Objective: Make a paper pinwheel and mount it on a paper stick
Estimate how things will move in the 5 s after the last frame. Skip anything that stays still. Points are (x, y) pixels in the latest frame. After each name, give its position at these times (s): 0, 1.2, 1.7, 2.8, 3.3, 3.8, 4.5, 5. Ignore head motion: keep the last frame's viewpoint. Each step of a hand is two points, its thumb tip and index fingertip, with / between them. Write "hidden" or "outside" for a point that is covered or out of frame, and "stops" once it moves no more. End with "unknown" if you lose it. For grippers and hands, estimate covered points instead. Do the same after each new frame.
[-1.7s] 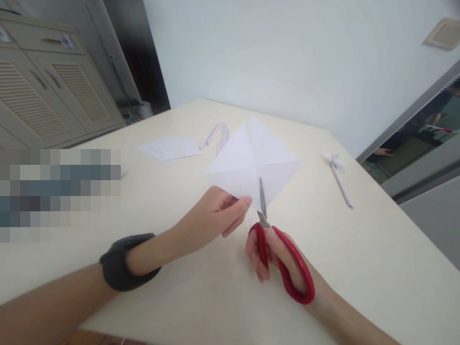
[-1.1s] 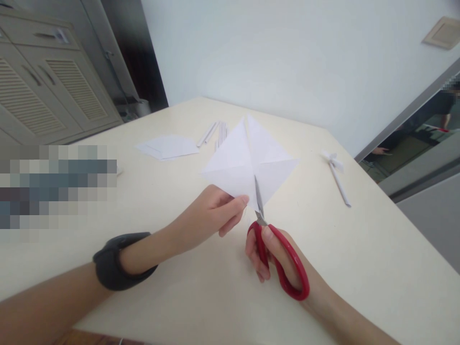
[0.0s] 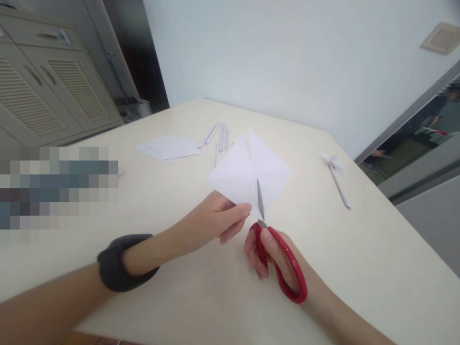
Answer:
creased white paper square with slits: (252, 174) (252, 179) (250, 180) (253, 185) (254, 187) (257, 189) (255, 192) (255, 192)
left hand: (250, 205)/(227, 240) (250, 207)/(225, 234) (249, 202)/(225, 227) (250, 205)/(221, 230) (253, 209)/(221, 233) (252, 212)/(220, 236) stops

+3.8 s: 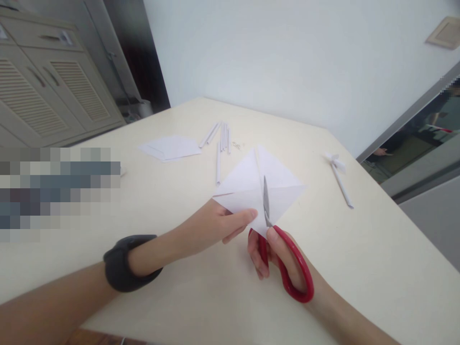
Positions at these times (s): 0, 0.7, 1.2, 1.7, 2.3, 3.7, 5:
creased white paper square with slits: (259, 188) (257, 191) (258, 191) (257, 192) (257, 191) (236, 162) (254, 196)
left hand: (254, 211)/(222, 235) (255, 212)/(226, 236) (255, 212)/(226, 236) (256, 213)/(226, 237) (256, 212)/(226, 236) (232, 162)/(235, 157) (250, 198)/(257, 187)
right hand: (270, 223)/(257, 256) (270, 223)/(261, 258) (268, 224)/(260, 260) (266, 226)/(261, 262) (261, 227)/(260, 260) (256, 238)/(258, 260) (273, 227)/(269, 222)

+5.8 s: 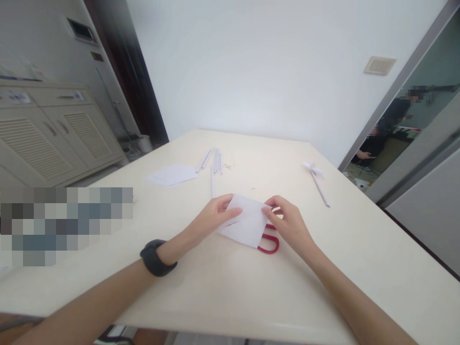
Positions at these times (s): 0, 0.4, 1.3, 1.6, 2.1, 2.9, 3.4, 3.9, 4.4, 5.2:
creased white paper square with slits: (244, 219) (255, 234) (249, 249) (250, 248) (244, 244) (249, 245) stops
left hand: (245, 209)/(251, 204) (249, 218)/(253, 214) (254, 223)/(254, 232) (253, 223)/(256, 229) (249, 218)/(251, 225) (248, 218)/(249, 232) (247, 219)/(249, 229) (247, 220)/(252, 228) (247, 221)/(252, 229) (250, 221)/(253, 225)
right hand: (267, 207)/(265, 211) (264, 209)/(262, 209) (257, 220)/(254, 220) (257, 220)/(253, 220) (256, 220)/(252, 220) (256, 221)/(250, 220) (256, 222)/(252, 219) (255, 222)/(255, 213) (258, 222)/(251, 221) (260, 221)/(251, 219)

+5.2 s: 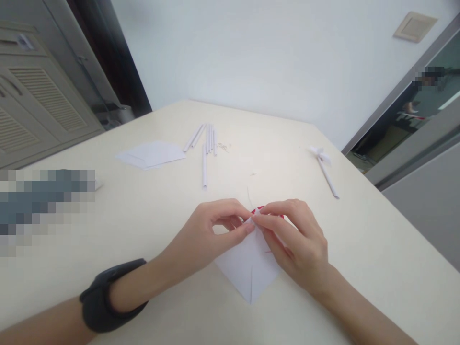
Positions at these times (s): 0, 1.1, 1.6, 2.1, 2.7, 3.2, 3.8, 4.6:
creased white paper square with slits: (252, 255) (245, 255) (242, 251) (243, 253) (243, 255) (243, 253) (245, 249) (247, 251)
left hand: (253, 224)/(258, 227) (254, 221)/(254, 235) (250, 222)/(251, 232) (253, 223)/(251, 235) (252, 224)/(250, 235) (250, 220)/(250, 227) (243, 223)/(248, 228) (247, 221)/(250, 226)
right hand: (267, 222)/(256, 221) (257, 223)/(254, 225) (255, 220)/(256, 225) (257, 221)/(257, 225) (259, 222)/(258, 227) (258, 220)/(257, 226) (257, 224)/(257, 225) (260, 227)/(262, 229)

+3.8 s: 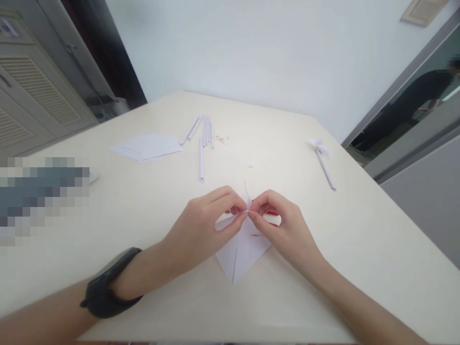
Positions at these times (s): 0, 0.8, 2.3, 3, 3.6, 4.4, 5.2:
creased white paper square with slits: (241, 238) (242, 240) (241, 276) (245, 258) (243, 258) (243, 260) (241, 266)
left hand: (239, 214)/(244, 218) (242, 212)/(246, 216) (252, 222)/(248, 232) (252, 217)/(243, 214) (251, 217)/(240, 217) (248, 215)/(248, 216) (252, 217)/(246, 223)
right hand: (253, 214)/(253, 215) (256, 217)/(258, 219) (255, 228)/(255, 229) (251, 220)/(256, 225) (253, 218)/(255, 225) (256, 213)/(258, 220) (255, 217)/(255, 220)

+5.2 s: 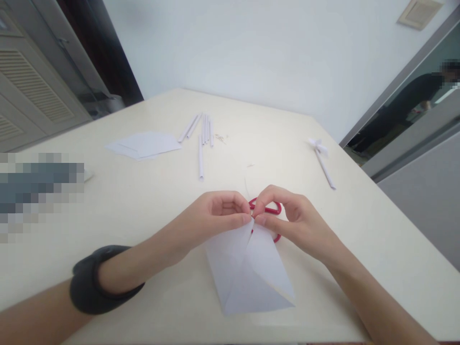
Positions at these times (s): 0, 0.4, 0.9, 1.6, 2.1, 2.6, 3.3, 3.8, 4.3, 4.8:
creased white paper square with slits: (245, 265) (245, 276) (241, 281) (238, 269) (245, 262) (246, 258) (249, 258) (247, 258) (240, 248) (228, 240)
left hand: (255, 215)/(250, 221) (256, 225)/(258, 231) (256, 229)/(255, 238) (252, 222)/(254, 225) (250, 214)/(253, 223) (247, 219)/(252, 218) (254, 218)/(252, 224) (248, 218)/(253, 225) (240, 212)/(247, 218) (234, 201)/(240, 207)
right hand: (258, 216)/(258, 219) (262, 226)/(258, 229) (263, 229)/(256, 238) (265, 223)/(255, 226) (262, 217)/(259, 217) (261, 214)/(260, 215) (259, 217)/(257, 219) (262, 218)/(259, 220) (267, 205)/(265, 209) (265, 218)/(262, 213)

